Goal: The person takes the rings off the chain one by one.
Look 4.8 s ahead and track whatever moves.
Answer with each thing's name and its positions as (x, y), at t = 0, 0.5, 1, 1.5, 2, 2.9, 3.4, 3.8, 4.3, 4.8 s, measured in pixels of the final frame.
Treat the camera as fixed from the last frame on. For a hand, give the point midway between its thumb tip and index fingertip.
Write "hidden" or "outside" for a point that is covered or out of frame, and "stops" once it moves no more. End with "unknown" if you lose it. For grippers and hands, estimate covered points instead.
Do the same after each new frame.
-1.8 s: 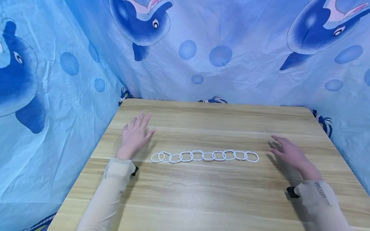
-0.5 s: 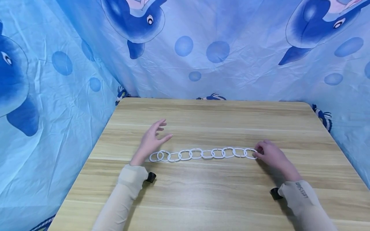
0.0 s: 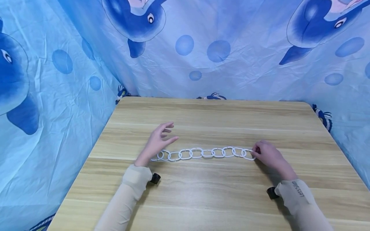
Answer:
white plastic ring chain: (197, 153) (196, 153) (197, 152) (197, 155) (206, 157) (189, 151) stops
white plastic ring: (249, 155) (246, 150) (242, 148) (238, 145) (231, 141) (222, 139) stops
white plastic ring: (239, 152) (239, 152) (237, 148) (233, 148) (229, 146) (221, 146) (217, 146) (214, 147) stops
left hand: (172, 131) (180, 135) (190, 138) (200, 142) (211, 146) (224, 149) (220, 147) (217, 149) (214, 149) (213, 149)
right hand: (251, 155) (248, 151) (244, 147) (238, 144) (231, 141) (223, 139) (223, 135) (224, 134) (223, 136) (224, 138)

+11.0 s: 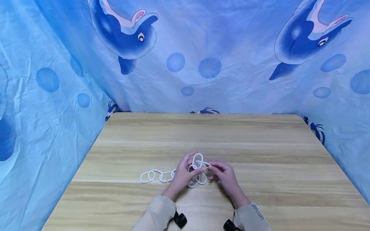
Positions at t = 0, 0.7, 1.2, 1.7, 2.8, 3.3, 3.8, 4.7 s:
white plastic ring: (204, 163) (203, 164) (208, 163) (218, 158) (226, 155) stops
right hand: (205, 167) (205, 167) (210, 164) (219, 158) (228, 155) (227, 156) stops

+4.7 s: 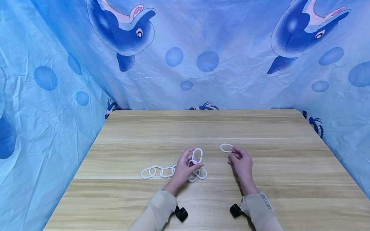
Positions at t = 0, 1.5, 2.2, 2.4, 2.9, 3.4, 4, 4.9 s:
white plastic ring chain: (193, 177) (194, 177) (196, 179) (196, 180) (197, 181) (196, 181) (180, 167) (192, 162)
white plastic ring: (197, 156) (199, 157) (202, 160) (204, 161) (205, 163) (208, 161) (211, 158) (216, 153)
left hand: (198, 157) (199, 157) (202, 161) (203, 162) (205, 164) (206, 167) (205, 166) (202, 160)
right hand: (229, 152) (216, 155) (206, 159) (206, 159) (206, 160) (209, 158) (212, 155) (217, 151)

